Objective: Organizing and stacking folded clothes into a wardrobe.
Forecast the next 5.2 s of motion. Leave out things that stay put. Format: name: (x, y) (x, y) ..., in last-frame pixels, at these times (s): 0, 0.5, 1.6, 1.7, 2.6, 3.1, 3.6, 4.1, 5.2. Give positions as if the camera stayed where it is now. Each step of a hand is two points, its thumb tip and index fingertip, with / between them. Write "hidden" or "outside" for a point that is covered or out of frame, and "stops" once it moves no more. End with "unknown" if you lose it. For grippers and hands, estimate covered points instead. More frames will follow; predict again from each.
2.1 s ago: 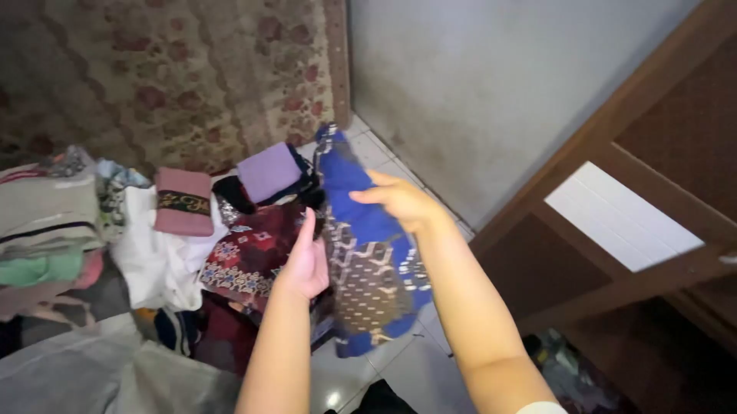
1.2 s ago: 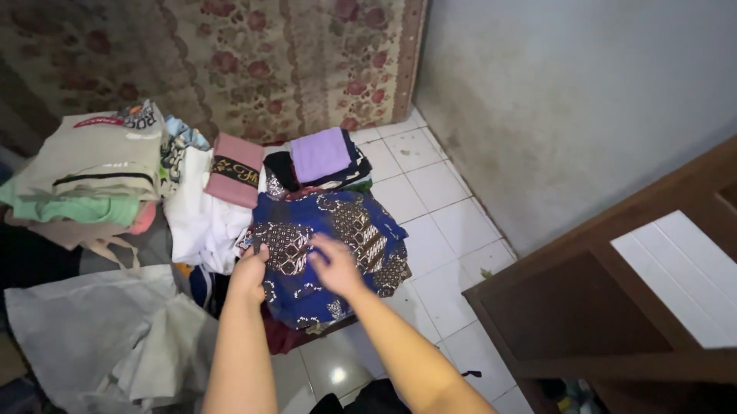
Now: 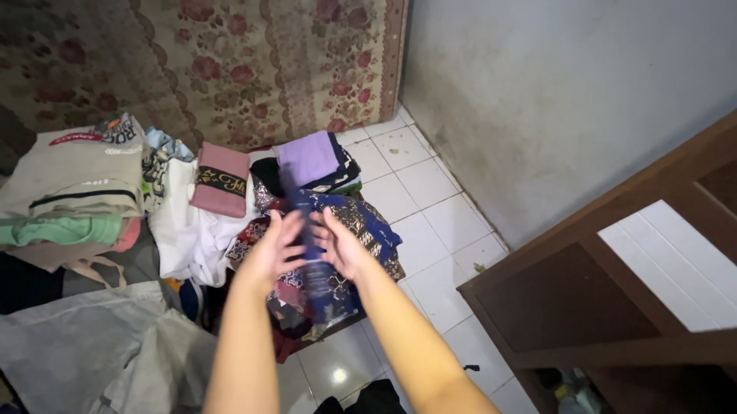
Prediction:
blue batik garment: (322, 255) (324, 213) (299, 247) (293, 236) (338, 230) (529, 246) outside outside outside
left hand: (286, 217)/(295, 216) (243, 215)/(274, 209) (268, 243)/(262, 237) (268, 246)/(258, 246) (305, 244)/(302, 213) (450, 251)/(457, 217) (658, 325)/(681, 286) outside outside
right hand: (327, 210)/(309, 215) (317, 153)/(304, 147) (324, 214)/(328, 203) (322, 211)/(325, 200) (375, 224)/(365, 207) (531, 266)/(522, 237) outside outside outside

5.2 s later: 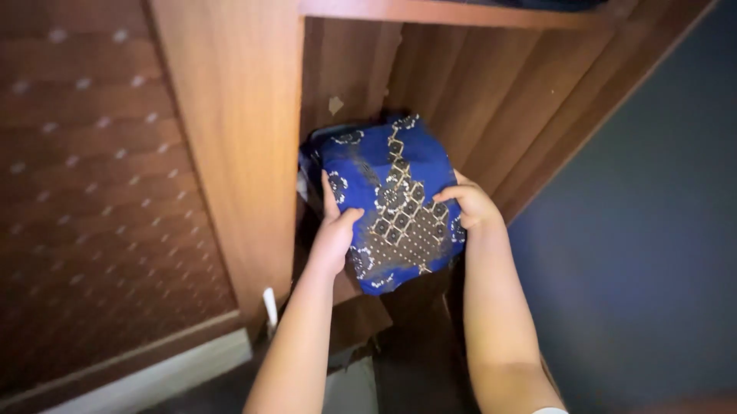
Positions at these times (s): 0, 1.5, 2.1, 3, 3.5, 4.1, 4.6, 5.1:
blue batik garment: (394, 201) (371, 202) (369, 192) (394, 165) (394, 165) (394, 165) hidden hidden
left hand: (363, 213)/(328, 171) (359, 172)/(343, 154) (336, 168)/(313, 154) (350, 231)/(344, 218) (316, 326)/(302, 291) outside unknown
right hand: (440, 199)/(427, 166) (379, 157)/(373, 146) (388, 154)/(387, 144) (397, 217)/(398, 202) (391, 257)/(380, 236) outside outside outside

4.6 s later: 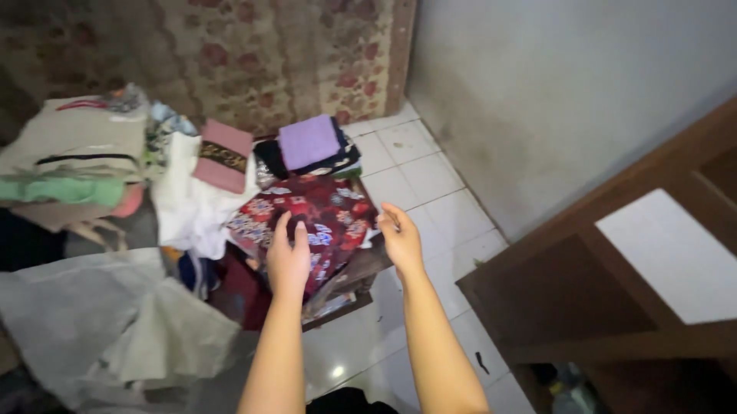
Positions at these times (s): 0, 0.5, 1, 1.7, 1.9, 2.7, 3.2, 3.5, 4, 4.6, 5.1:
red batik garment: (313, 228) (294, 210) (298, 210) (299, 208) (300, 193) (294, 147) (264, 204) (268, 201) (290, 206) (292, 210) (283, 218)
left hand: (301, 225)/(289, 213) (295, 243)/(270, 219) (299, 248)/(271, 223) (298, 245)/(267, 224) (280, 201)/(245, 161) (257, 150)/(232, 125) (236, 180)/(259, 155) (195, 179)/(237, 156) (232, 192)/(243, 188) (251, 229)/(256, 228) (262, 227)/(251, 225)
right hand: (382, 216)/(382, 204) (342, 190)/(356, 181) (331, 190)/(336, 187) (339, 190)/(339, 179) (330, 177)/(327, 163) (303, 111)/(297, 95) (319, 123)/(315, 132) (327, 158)/(308, 165) (324, 184)/(319, 172) (270, 234)/(280, 200) (300, 212)/(290, 210)

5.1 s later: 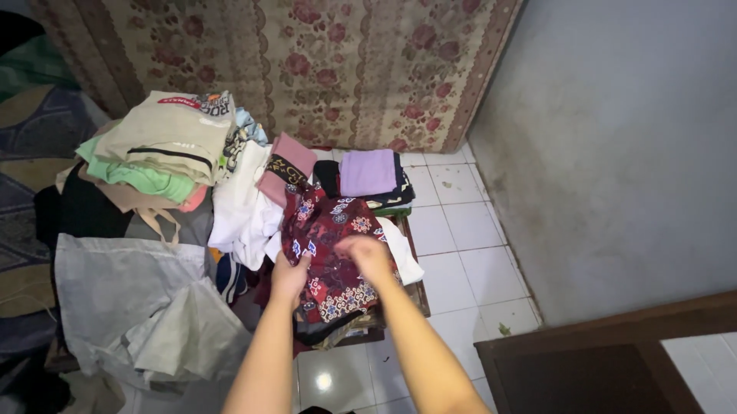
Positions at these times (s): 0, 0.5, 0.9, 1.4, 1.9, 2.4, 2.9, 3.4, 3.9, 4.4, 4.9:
red batik garment: (334, 253) (349, 250) (388, 265) (525, 325) outside outside outside outside outside outside outside
left hand: (308, 253)/(297, 247) (329, 261)/(332, 257) (363, 279)/(369, 263) (495, 337)/(511, 318) outside outside outside outside outside outside outside
right hand: (350, 247)/(340, 242) (383, 255)/(375, 256) (427, 277)/(417, 251) (592, 385)/(590, 334) outside outside outside outside outside outside outside

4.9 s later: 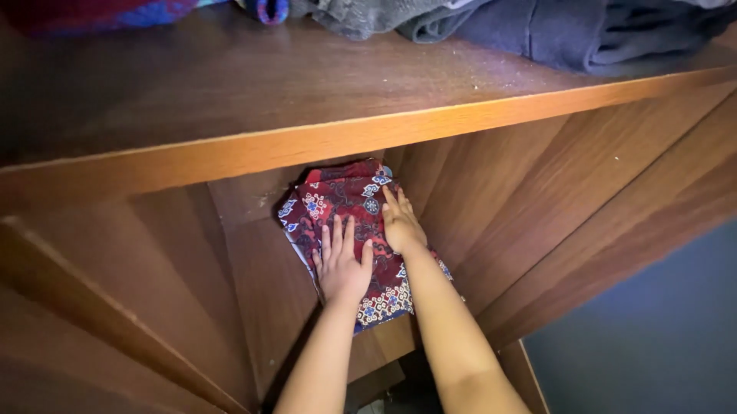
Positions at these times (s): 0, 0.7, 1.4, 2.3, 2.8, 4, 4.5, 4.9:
red batik garment: (363, 239) (383, 224) (350, 186) (350, 186) (350, 186) hidden hidden hidden
left hand: (369, 243)/(349, 216) (320, 242)/(308, 229) (325, 253)/(316, 236) outside unknown
right hand: (386, 205)/(387, 186) (369, 216)/(383, 188) (398, 215)/(392, 204) (230, 403)/(216, 372) outside unknown

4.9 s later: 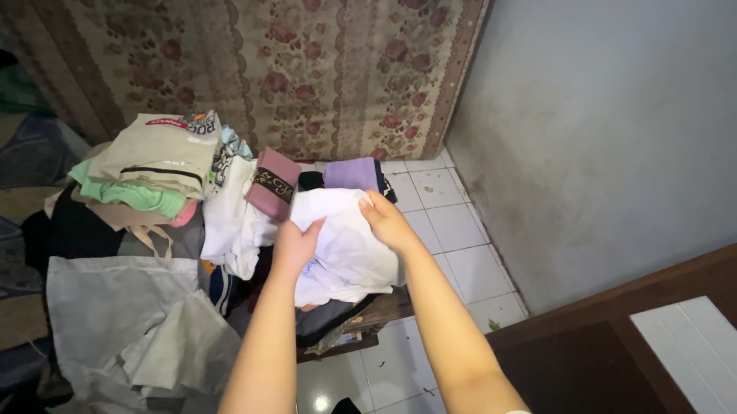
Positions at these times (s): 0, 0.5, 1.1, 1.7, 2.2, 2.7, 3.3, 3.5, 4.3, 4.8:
white garment: (340, 239) (308, 204) (346, 208) (331, 234) (323, 193) (326, 203) (316, 229) (321, 247) (332, 258) (322, 241)
left hand: (325, 224)/(321, 214) (275, 182)/(271, 171) (338, 241)/(321, 190) (304, 183)/(330, 190) (258, 162)/(242, 167) (328, 201)/(328, 176) (289, 205)/(293, 186) (285, 255)/(294, 228) (313, 259)/(295, 213) (322, 241)/(320, 223)
right hand: (358, 203)/(352, 205) (361, 224)/(360, 212) (356, 167)/(354, 171) (329, 222)/(328, 171) (391, 168)/(404, 161) (356, 166)/(334, 175) (337, 200)/(337, 177) (347, 236)/(345, 220) (350, 243)/(339, 232) (338, 212)/(345, 197)

